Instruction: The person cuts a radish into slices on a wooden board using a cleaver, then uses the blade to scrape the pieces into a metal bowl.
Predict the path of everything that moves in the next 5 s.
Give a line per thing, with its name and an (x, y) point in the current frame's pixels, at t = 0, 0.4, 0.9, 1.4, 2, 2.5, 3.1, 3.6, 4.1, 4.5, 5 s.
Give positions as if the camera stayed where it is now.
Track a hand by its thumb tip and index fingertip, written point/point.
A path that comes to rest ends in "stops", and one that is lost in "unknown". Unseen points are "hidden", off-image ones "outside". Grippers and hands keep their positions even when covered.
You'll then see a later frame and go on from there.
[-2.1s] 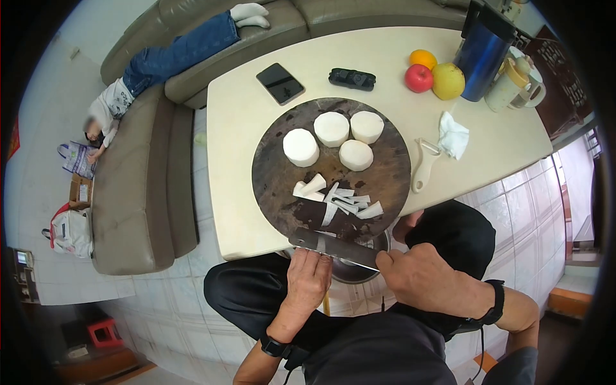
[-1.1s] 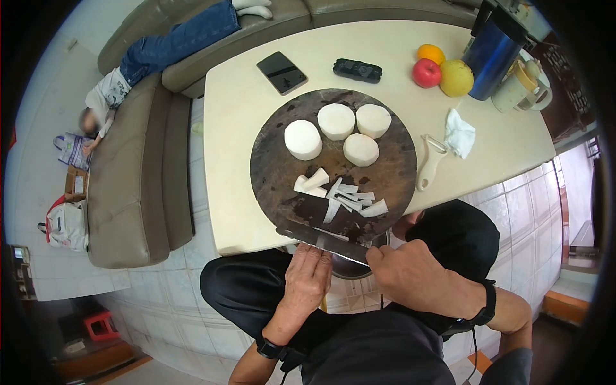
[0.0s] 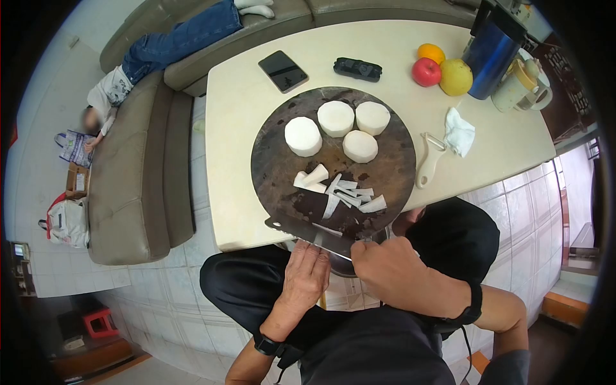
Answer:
steel cleaver with black handle: (321, 240) (330, 243) (322, 240) (339, 244) (320, 233) (334, 231) (341, 237) (343, 242) (346, 247) (337, 247) (336, 223)
right hand: (373, 268)/(370, 259) (377, 272)/(379, 263) (368, 269)/(368, 261) (380, 273)/(381, 265) (361, 265)/(363, 257) (374, 264)/(378, 260) (380, 267)/(384, 263) (381, 271)/(384, 265) (386, 275)/(388, 268) (377, 276)/(378, 270) (374, 263)/(379, 258)

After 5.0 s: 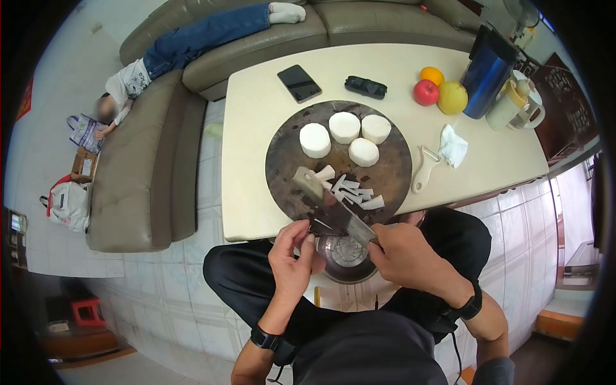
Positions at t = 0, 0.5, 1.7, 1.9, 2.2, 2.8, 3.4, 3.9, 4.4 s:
steel cleaver with black handle: (341, 212) (359, 232) (427, 186) (428, 187) (430, 185) (439, 185) (442, 187) stops
thin white radish slice: (319, 225) (323, 239) (332, 233) (333, 233) (332, 225) (352, 227) (357, 252) (363, 250) hidden
left hand: (313, 238)/(309, 223) (325, 234)/(333, 224) (327, 239)/(328, 230) (328, 238)/(328, 233) (334, 227)/(335, 219) (353, 234)/(354, 222) (353, 259)/(351, 254) (349, 259)/(358, 251) (350, 248)/(351, 237)
right hand: (373, 248)/(378, 245) (381, 267)/(389, 277) (441, 221)/(445, 231) (442, 221)/(445, 231) (444, 222)/(446, 230) (452, 223)/(452, 230) (453, 223)/(453, 229) stops

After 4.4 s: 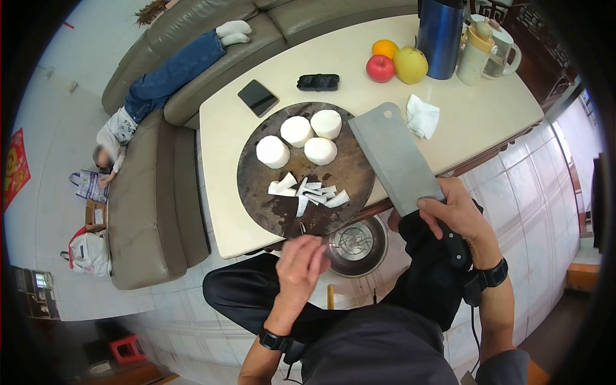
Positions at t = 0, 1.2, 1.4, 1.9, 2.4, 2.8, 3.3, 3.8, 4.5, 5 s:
steel cleaver with black handle: (400, 167) (402, 166) (401, 166) (397, 166) (343, 216) (318, 234) (298, 235) (305, 235) stops
long thin white radish slice: (301, 206) (301, 206) (301, 206) (309, 206) (314, 227) stops
left hand: (321, 248)/(317, 238) (337, 254)/(339, 248) (332, 248)/(336, 241) (307, 214)/(305, 202) (311, 248)/(314, 230) (317, 253)/(315, 248) (318, 257)/(317, 249) (316, 257)/(317, 246) (314, 257)/(314, 248) (315, 259)/(315, 241)
right hand: (421, 204)/(427, 214) (423, 205)/(428, 214) (423, 205)/(427, 214) (420, 205)/(421, 214) (380, 240)/(381, 234) (370, 246)/(364, 235) (353, 247)/(342, 235) (357, 250)/(348, 237) (357, 251)/(350, 241) (358, 252)/(351, 243)

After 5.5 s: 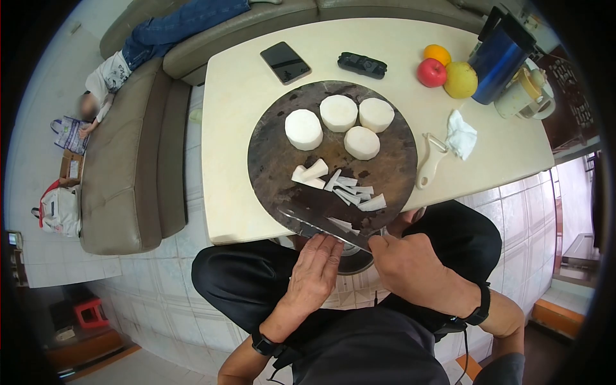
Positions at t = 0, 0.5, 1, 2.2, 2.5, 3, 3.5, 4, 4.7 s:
steel cleaver with black handle: (336, 235) (330, 240) (341, 243) (382, 179) (396, 183) (411, 181) (412, 182) (434, 168) (434, 167)
long thin white radish slice: (340, 225) (340, 228) (338, 230) (344, 230) (352, 235) (356, 238) (370, 254) hidden hidden
left hand: (333, 262)/(338, 244) (333, 264)/(336, 247) (332, 262)/(337, 244) (333, 235)/(336, 217) (340, 248)/(352, 226) (341, 247)/(355, 237) (359, 264)/(365, 254) (374, 248)/(382, 240) (366, 226)/(382, 212)
right hand: (385, 264)/(383, 254) (386, 268)/(382, 259) (392, 267)/(389, 258) (398, 223)/(404, 239) (407, 224)/(413, 237) (417, 222)/(420, 234) (415, 222)/(420, 236) (435, 214)/(437, 226) (437, 210)/(438, 225)

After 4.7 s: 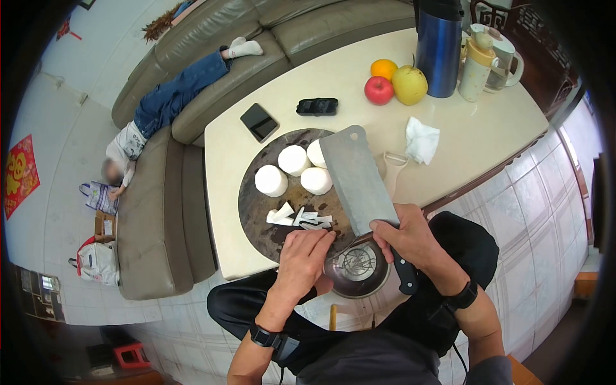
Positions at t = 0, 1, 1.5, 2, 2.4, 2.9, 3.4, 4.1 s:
steel cleaver with black handle: (362, 187) (310, 258) (305, 271) (291, 259) (295, 263) (293, 260) stops
thin white radish slice: (325, 228) (303, 256) (301, 254) stops
left hand: (325, 249)/(333, 235) (302, 269)/(299, 259) (303, 278)/(299, 266) (303, 276)/(299, 264) stops
right hand: (374, 225)/(381, 237) (347, 288)/(347, 277) (346, 307)/(341, 288) (327, 293)/(325, 280) (334, 298)/(330, 287) (328, 295)/(327, 285) (323, 292)/(324, 284) (322, 295)/(322, 285)

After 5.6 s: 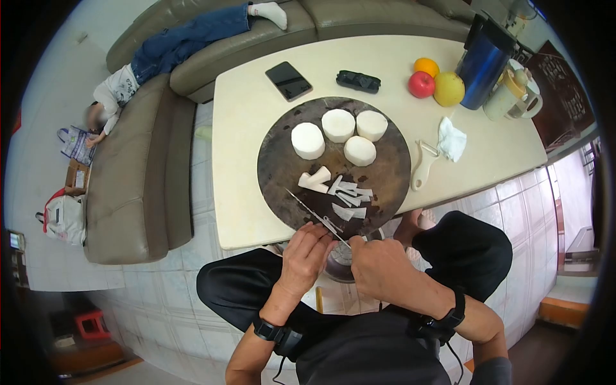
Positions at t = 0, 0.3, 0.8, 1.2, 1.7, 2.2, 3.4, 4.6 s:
steel cleaver with black handle: (326, 224) (349, 210) (362, 205) (377, 197) (382, 198) (389, 194) (388, 194) (345, 239)
thin white radish slice: (330, 226) (330, 226) (316, 224) (341, 234) (347, 259) (356, 255) hidden hidden
thin white radish slice: (342, 212) (342, 212) (342, 212) (342, 212) (342, 212) (342, 212) (348, 223) (340, 231)
left hand: (332, 244)/(329, 236) (313, 228)/(308, 215) (324, 225)/(327, 216) (334, 244)/(338, 226) (344, 270)/(346, 261) (349, 263)/(353, 257) (339, 229)/(344, 224) (336, 260)/(342, 250)
right hand: (356, 263)/(360, 254) (373, 247)/(376, 246) (386, 241)/(387, 248) (397, 236)/(396, 242) (400, 237)/(399, 244) (405, 234)/(403, 241) (402, 233)/(402, 239) (394, 267)/(386, 244)

